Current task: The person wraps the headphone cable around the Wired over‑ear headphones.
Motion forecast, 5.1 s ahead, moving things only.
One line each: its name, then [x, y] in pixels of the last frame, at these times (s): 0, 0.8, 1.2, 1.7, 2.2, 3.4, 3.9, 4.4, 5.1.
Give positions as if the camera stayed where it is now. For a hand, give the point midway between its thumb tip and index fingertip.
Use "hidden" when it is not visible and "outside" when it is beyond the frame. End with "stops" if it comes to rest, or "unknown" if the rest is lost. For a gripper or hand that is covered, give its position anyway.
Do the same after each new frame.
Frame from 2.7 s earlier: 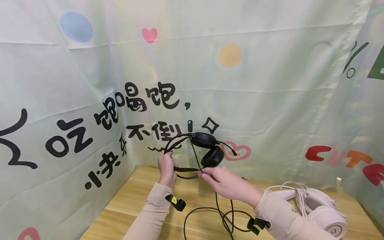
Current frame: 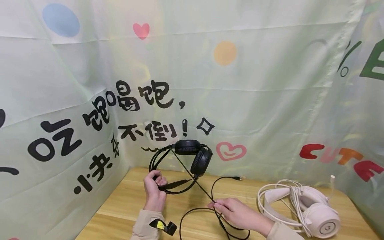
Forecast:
black wired over-ear headphones: [182, 165] [176, 163] [180, 165] [186, 169] [194, 180] [214, 202] [211, 198] [205, 186] [190, 173]
left hand: [160, 175] [155, 173] [156, 172] [160, 172] [166, 174] [193, 185] [191, 186] [186, 178] [173, 164]
right hand: [214, 209] [230, 206] [237, 199] [246, 192] [251, 179] [245, 158] [240, 152] [234, 151] [236, 146]

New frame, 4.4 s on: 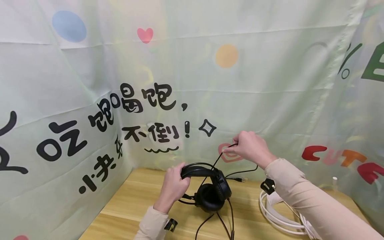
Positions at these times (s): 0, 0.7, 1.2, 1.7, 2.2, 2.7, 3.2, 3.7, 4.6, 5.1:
black wired over-ear headphones: [207, 187] [192, 174] [187, 167] [184, 165] [183, 164] [181, 161] [181, 159] stops
left hand: [188, 178] [175, 165] [167, 160] [162, 159] [159, 158] [157, 157] [157, 157] stops
right hand: [235, 152] [237, 147] [243, 144] [237, 148] [232, 156] [224, 165] [219, 176] [207, 194] [202, 204] [211, 201]

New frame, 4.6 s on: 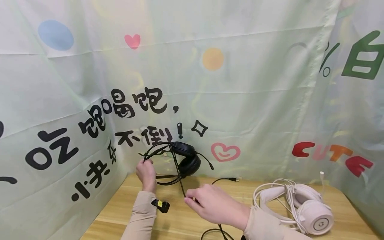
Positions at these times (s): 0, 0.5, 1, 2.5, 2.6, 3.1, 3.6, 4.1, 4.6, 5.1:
black wired over-ear headphones: [175, 162] [173, 160] [174, 157] [179, 154] [179, 155] [182, 162] [184, 176] [189, 187] [194, 196] [193, 200]
left hand: [154, 162] [152, 163] [151, 164] [155, 160] [156, 160] [157, 161] [159, 166] [164, 171] [172, 175] [180, 178]
right hand: [193, 204] [202, 201] [207, 198] [210, 202] [210, 202] [217, 200] [225, 195] [227, 191] [231, 185] [233, 173]

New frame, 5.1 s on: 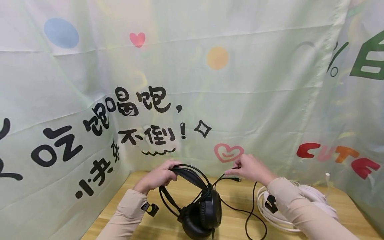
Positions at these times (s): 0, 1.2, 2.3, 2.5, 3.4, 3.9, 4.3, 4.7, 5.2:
black wired over-ear headphones: [196, 200] [189, 189] [187, 182] [186, 182] [183, 173] [175, 169] [177, 166] stops
left hand: [183, 178] [180, 173] [175, 166] [174, 165] [166, 161] [154, 162] [154, 162] [154, 166] [156, 169]
right hand: [237, 174] [233, 161] [229, 158] [228, 158] [223, 159] [222, 162] [216, 167] [210, 176] [203, 183]

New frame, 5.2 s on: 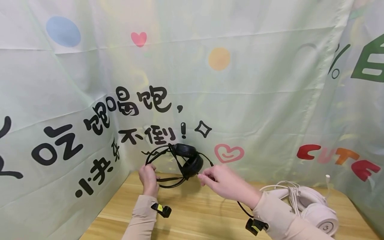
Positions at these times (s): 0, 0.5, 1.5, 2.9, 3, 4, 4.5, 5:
black wired over-ear headphones: [178, 165] [182, 162] [181, 158] [176, 154] [177, 155] [195, 185] [200, 198] [199, 201]
left hand: [156, 169] [161, 169] [160, 166] [154, 163] [156, 163] [169, 171] [178, 175] [178, 179]
right hand: [203, 184] [196, 196] [200, 196] [215, 208] [216, 208] [229, 200] [226, 198] [226, 191]

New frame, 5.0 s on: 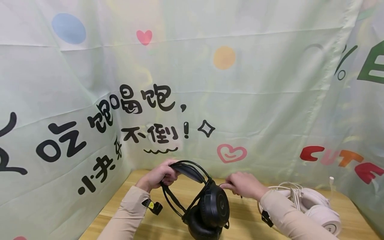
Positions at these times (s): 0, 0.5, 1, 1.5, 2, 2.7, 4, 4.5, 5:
black wired over-ear headphones: [202, 200] [199, 202] [192, 202] [192, 195] [191, 193] [189, 189] [192, 181] [196, 181] [194, 172]
left hand: [182, 178] [184, 178] [183, 180] [184, 175] [182, 172] [179, 169] [176, 169] [181, 169] [174, 164]
right hand: [229, 191] [230, 186] [237, 176] [236, 169] [236, 166] [236, 163] [229, 158] [224, 155] [213, 171]

